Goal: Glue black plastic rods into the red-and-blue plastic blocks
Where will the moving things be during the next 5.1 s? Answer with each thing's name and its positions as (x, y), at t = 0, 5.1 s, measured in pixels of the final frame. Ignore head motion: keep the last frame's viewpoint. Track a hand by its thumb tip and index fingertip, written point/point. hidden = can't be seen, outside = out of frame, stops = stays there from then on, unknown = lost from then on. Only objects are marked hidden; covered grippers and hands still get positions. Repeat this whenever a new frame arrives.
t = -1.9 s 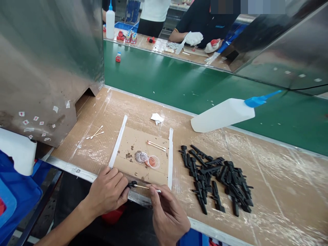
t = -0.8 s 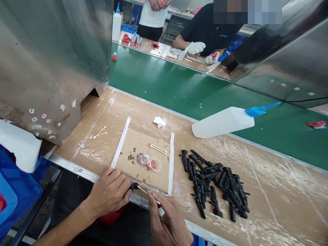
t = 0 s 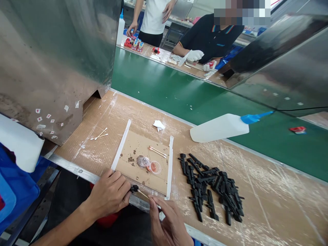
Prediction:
cotton swab glue applicator: (149, 198) (161, 166)
left hand: (127, 187)/(125, 190) (128, 205)/(127, 186)

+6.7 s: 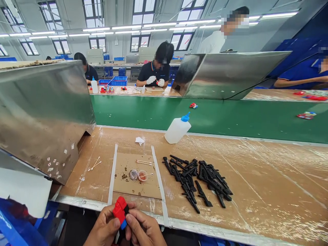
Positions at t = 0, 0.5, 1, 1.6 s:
black plastic rod: (125, 217) (127, 222) (126, 224) (127, 232)
red-and-blue plastic block: (120, 211) (120, 218) (119, 220) (122, 229)
left hand: (117, 220)/(125, 207) (114, 229)/(123, 207) (113, 230)/(123, 209) (115, 236)/(126, 210)

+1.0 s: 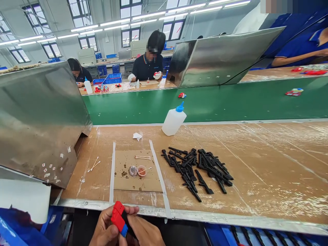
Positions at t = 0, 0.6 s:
black plastic rod: (127, 221) (128, 229)
red-and-blue plastic block: (119, 218) (122, 227)
right hand: (129, 228)/(122, 218) (128, 230)/(125, 227)

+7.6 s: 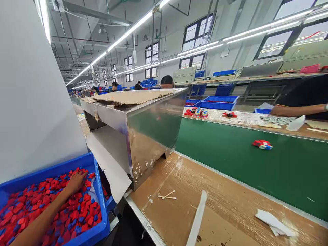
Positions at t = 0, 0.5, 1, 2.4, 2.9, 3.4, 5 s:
red-and-blue plastic block: hidden hidden (153, 230) outside outside outside (164, 209)
left hand: (88, 180)/(89, 174) (99, 165)/(96, 170) (155, 227)/(152, 216) outside outside outside outside

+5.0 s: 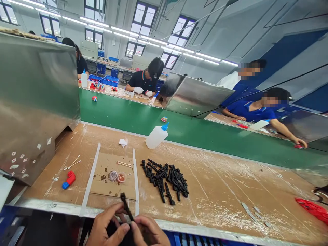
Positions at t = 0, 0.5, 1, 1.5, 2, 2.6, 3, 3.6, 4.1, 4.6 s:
cotton swab glue applicator: (127, 175) (126, 175) (122, 176) (131, 177) (134, 179) (125, 199) (129, 199) (129, 199) (123, 203) (123, 204)
black plastic rod: (128, 210) (101, 199) (110, 204) (111, 206) stops
left hand: (125, 224)/(126, 203) (103, 201)/(107, 203) (108, 206)/(108, 211) (108, 207)/(107, 211) (110, 207)/(107, 212) (110, 208)/(107, 212) (110, 207)/(108, 211) (107, 208)/(111, 204) stops

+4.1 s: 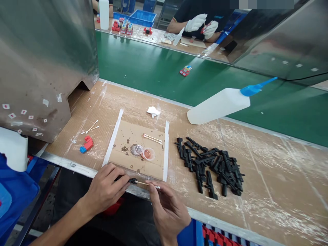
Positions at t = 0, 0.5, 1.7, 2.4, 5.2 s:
cotton swab glue applicator: (147, 184) (146, 185) (141, 189) (141, 188) (157, 152)
red-and-blue plastic block: (87, 144) (87, 144) (87, 144) (87, 144) (101, 164)
black plastic rod: (130, 180) (130, 180) (130, 181) (130, 181) (123, 204)
left hand: (126, 180)/(131, 177) (126, 181)/(130, 177) (125, 180)/(129, 178) (124, 181)/(128, 180) (99, 164)/(103, 158)
right hand: (149, 187)/(152, 184) (148, 187)/(151, 185) (147, 187)/(146, 188) (147, 188)/(146, 189) (131, 199)/(126, 185)

